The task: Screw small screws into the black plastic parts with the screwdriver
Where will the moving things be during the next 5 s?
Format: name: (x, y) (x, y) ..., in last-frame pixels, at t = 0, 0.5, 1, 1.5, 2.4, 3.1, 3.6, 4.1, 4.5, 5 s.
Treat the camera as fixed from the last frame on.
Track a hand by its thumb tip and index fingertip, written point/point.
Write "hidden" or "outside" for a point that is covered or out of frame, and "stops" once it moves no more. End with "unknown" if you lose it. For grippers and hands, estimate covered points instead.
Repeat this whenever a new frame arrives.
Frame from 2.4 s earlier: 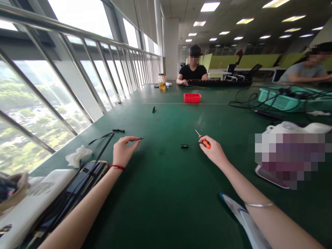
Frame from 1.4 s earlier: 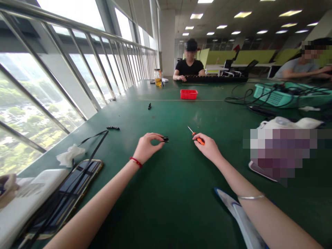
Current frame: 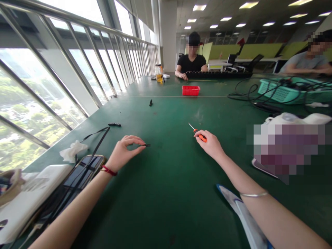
orange and black screwdriver: (199, 134) (182, 140) (186, 138) stops
thin black insert piece: (146, 145) (175, 147) (180, 144) (181, 144) hidden hidden hidden hidden hidden hidden
left hand: (146, 147)/(144, 146) (172, 149)/(172, 148) (149, 141)/(150, 140) (137, 145)/(138, 150) (182, 140)/(182, 141) (182, 143)/(183, 143) stops
right hand: (197, 139)/(194, 139) (179, 150)/(178, 147) (183, 147)/(181, 145) stops

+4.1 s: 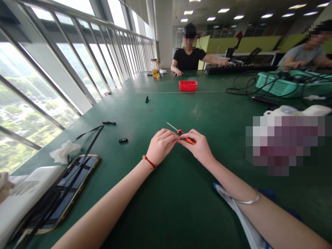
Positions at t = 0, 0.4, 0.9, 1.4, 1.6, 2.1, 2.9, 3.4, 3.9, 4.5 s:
orange and black screwdriver: (183, 135) (182, 134) (182, 135) (182, 135) (182, 135) (182, 135) (184, 134) (183, 133) (192, 129) (196, 127)
thin black insert piece: hidden hidden hidden hidden hidden hidden (177, 139) (177, 140) (165, 133) (123, 139)
left hand: (179, 140)/(179, 141) (178, 141)/(179, 141) (178, 141)/(178, 141) (178, 140)/(178, 141) (178, 141)/(178, 141) (178, 141)/(178, 141) (178, 141)/(178, 138) (176, 142)/(175, 139) (163, 135)/(162, 134) (123, 141)/(122, 139)
right hand: (178, 141)/(179, 140) (178, 141)/(179, 140) (178, 142)/(179, 141) (178, 142)/(178, 141) (178, 142)/(178, 141) (178, 143)/(178, 141) (180, 140)/(180, 139) (180, 141)/(179, 139) (187, 136)/(185, 129) (194, 132)/(191, 128)

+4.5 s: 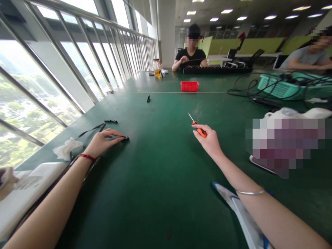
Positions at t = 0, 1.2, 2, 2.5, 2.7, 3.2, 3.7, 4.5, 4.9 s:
orange and black screwdriver: (197, 127) (209, 119) (190, 115) (187, 117) (186, 118) (185, 117) (185, 120) (180, 118) (181, 118)
black plastic housing: (125, 140) (163, 138) (180, 137) stops
thin black insert piece: (125, 137) (161, 136) (179, 136) stops
left hand: (125, 139)/(123, 137) (163, 139)/(161, 138) (179, 139)/(178, 137) stops
right hand: (195, 132)/(192, 128) (208, 116)/(210, 117) (189, 105)/(191, 111) (185, 107)/(187, 113) (183, 109)/(185, 114) (181, 110)/(184, 107) (180, 107)/(185, 112) (173, 109)/(180, 114) (176, 109)/(183, 112)

